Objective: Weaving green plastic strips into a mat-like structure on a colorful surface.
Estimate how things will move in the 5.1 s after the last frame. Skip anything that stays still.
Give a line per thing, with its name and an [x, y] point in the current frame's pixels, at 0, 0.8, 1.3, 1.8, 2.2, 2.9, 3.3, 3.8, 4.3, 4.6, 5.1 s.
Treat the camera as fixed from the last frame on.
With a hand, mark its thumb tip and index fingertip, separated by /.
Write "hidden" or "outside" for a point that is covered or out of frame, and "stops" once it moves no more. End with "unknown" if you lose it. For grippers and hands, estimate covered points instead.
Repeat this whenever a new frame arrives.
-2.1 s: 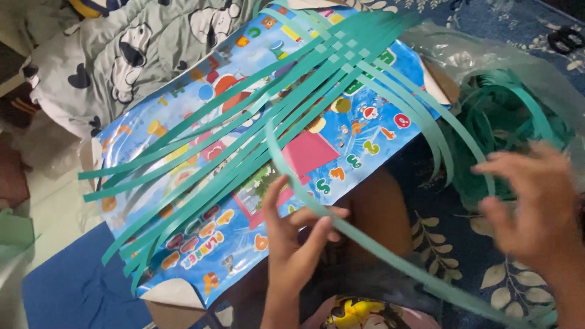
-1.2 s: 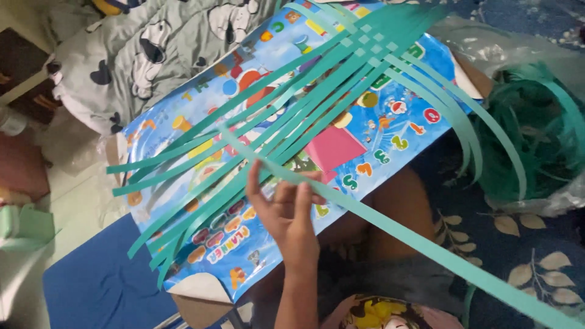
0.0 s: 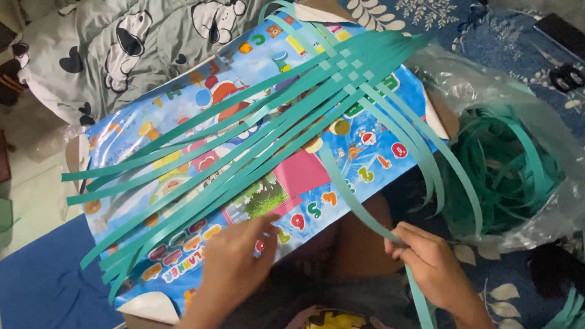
light green plastic strip: [413, 285] [438, 245] [413, 219] [413, 220] [411, 219] [407, 220] [406, 223] [404, 227] [398, 206] [364, 184] [332, 157]
bunch of dark green plastic strips: [247, 125] [257, 115] [261, 112] [262, 110] [263, 108] [262, 101] [259, 100] [250, 97] [230, 96] [225, 87] [239, 102]
left hand: [274, 232]/[278, 212] [281, 141]/[280, 128] [281, 138]/[273, 139] [270, 124]/[271, 114] [269, 131]/[273, 111] [261, 97]/[265, 88] [255, 108]/[258, 98] [259, 107]/[259, 78] [222, 109]/[225, 74] [222, 96]/[219, 60] [230, 144]/[220, 98]
right hand: [402, 250]/[389, 247] [398, 224]/[404, 241] [372, 208]/[381, 222] [366, 211]/[377, 222] [363, 210]/[374, 220] [357, 212]/[368, 220] [356, 215]/[369, 223] [360, 219]/[371, 228] [358, 194]/[358, 201] [309, 156]/[305, 157] [286, 112]/[288, 105]

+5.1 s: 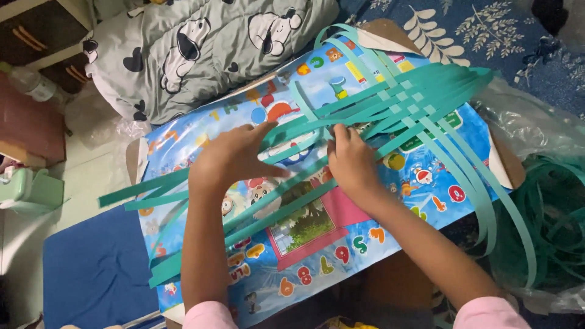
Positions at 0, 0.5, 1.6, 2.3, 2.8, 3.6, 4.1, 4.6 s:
light green plastic strip: [375, 196] [368, 193] [374, 177] [398, 148] [407, 151] [411, 146] [413, 142] [415, 140]
bunch of dark green plastic strips: [288, 131] [301, 144] stops
left hand: [274, 173]/[270, 125] [292, 103]/[288, 108] [338, 93]/[311, 75] [350, 116]/[347, 93] [366, 97]/[362, 76] [368, 93]/[338, 67] [370, 90]/[350, 64] [374, 89]/[350, 86]
right hand: [332, 143]/[335, 137] [331, 147]/[333, 141] [387, 231]/[384, 197] [403, 192]/[417, 168] [406, 178]/[420, 158] [411, 170]/[427, 153] [419, 168]/[432, 152] [422, 175]/[429, 159]

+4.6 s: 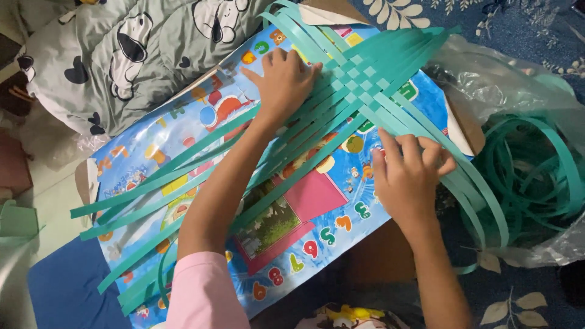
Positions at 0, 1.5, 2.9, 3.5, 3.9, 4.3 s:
light green plastic strip: [368, 114] [375, 138] [369, 120] [367, 119] [364, 115] [353, 116]
left hand: [320, 66]/[295, 67] [304, 100]/[309, 67] [304, 50]/[291, 30] [292, 48]/[281, 28] [288, 28]/[280, 20] [276, 23]/[270, 17]
right hand: [377, 151]/[382, 133] [463, 328]/[455, 319] [435, 277]/[445, 276] [468, 291]/[465, 280] [467, 288]/[461, 277] [466, 286]/[460, 273]

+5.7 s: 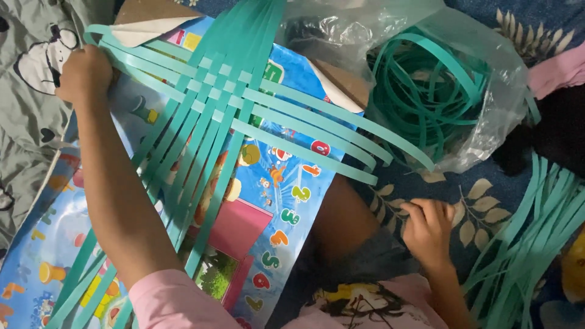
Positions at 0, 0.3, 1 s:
left hand: [89, 47]/[94, 58] [59, 33]/[68, 38] [34, 104]/[22, 86]
right hand: [414, 210]/[404, 204] [410, 210]/[400, 201] [375, 195]/[383, 183]

